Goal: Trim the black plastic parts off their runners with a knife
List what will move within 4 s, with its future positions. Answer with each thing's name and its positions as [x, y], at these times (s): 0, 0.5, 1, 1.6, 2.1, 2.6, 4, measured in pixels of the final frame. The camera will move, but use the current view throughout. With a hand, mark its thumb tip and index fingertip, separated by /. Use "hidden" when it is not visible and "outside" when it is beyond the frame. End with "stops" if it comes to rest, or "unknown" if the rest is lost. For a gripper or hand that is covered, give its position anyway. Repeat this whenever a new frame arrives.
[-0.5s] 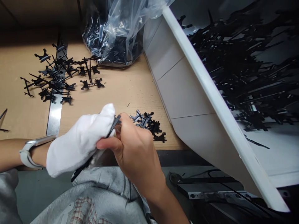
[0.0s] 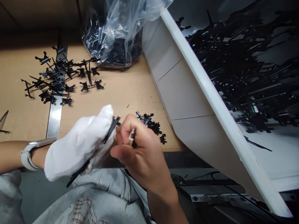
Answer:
utility knife: [132, 136] [126, 141] [113, 137] [133, 126] [131, 123] [124, 131] [140, 137]
black plastic part: [111, 129] [109, 123] [105, 104] [113, 111] [110, 113] [117, 123] [112, 118]
left hand: [115, 128]/[101, 145] [112, 104]/[89, 137] [103, 89]/[99, 121] [113, 98]/[108, 125] [112, 96]/[103, 124] [110, 113]/[97, 119] [113, 99]/[97, 113]
right hand: [95, 145]/[125, 145] [126, 118]/[111, 121] [79, 144]/[90, 125] [112, 122]/[122, 107] [125, 126]/[112, 100] [118, 132]/[107, 107] [116, 131]/[114, 106]

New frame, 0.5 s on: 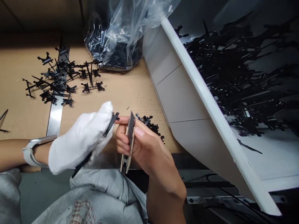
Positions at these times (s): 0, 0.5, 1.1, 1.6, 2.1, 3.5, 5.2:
utility knife: [128, 142] [114, 138] [135, 128] [133, 125] [126, 133] [141, 138] [138, 138]
black plastic part: [111, 124] [106, 105] [116, 113] [112, 114] [118, 124] [114, 119] [113, 122]
left hand: [115, 106]/[91, 137] [106, 90]/[100, 122] [115, 100]/[110, 126] [115, 98]/[105, 125] [112, 114]/[99, 120] [116, 101]/[100, 115] [118, 101]/[100, 122]
right hand: [128, 120]/[113, 123] [81, 144]/[92, 126] [114, 123]/[124, 109] [127, 128]/[115, 102] [120, 133]/[110, 109] [118, 133]/[117, 108] [143, 129]/[143, 130]

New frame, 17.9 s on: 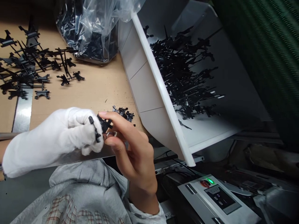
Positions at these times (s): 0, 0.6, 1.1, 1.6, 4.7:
utility knife: [111, 134] [129, 132] [132, 128] [116, 139] [121, 126]
left hand: [107, 125]/[92, 144] [100, 129]/[97, 146] [101, 133]/[94, 148] [103, 125]/[95, 147] [114, 129]/[100, 146]
right hand: [103, 138]/[92, 115] [102, 141]/[102, 120] [104, 129]/[106, 120] [113, 138]/[110, 140] [121, 144]/[102, 127]

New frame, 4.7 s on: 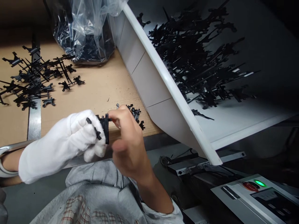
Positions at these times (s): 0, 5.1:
utility knife: [117, 124] [106, 129]
right hand: [112, 143]/[101, 128] [100, 132]/[94, 116]

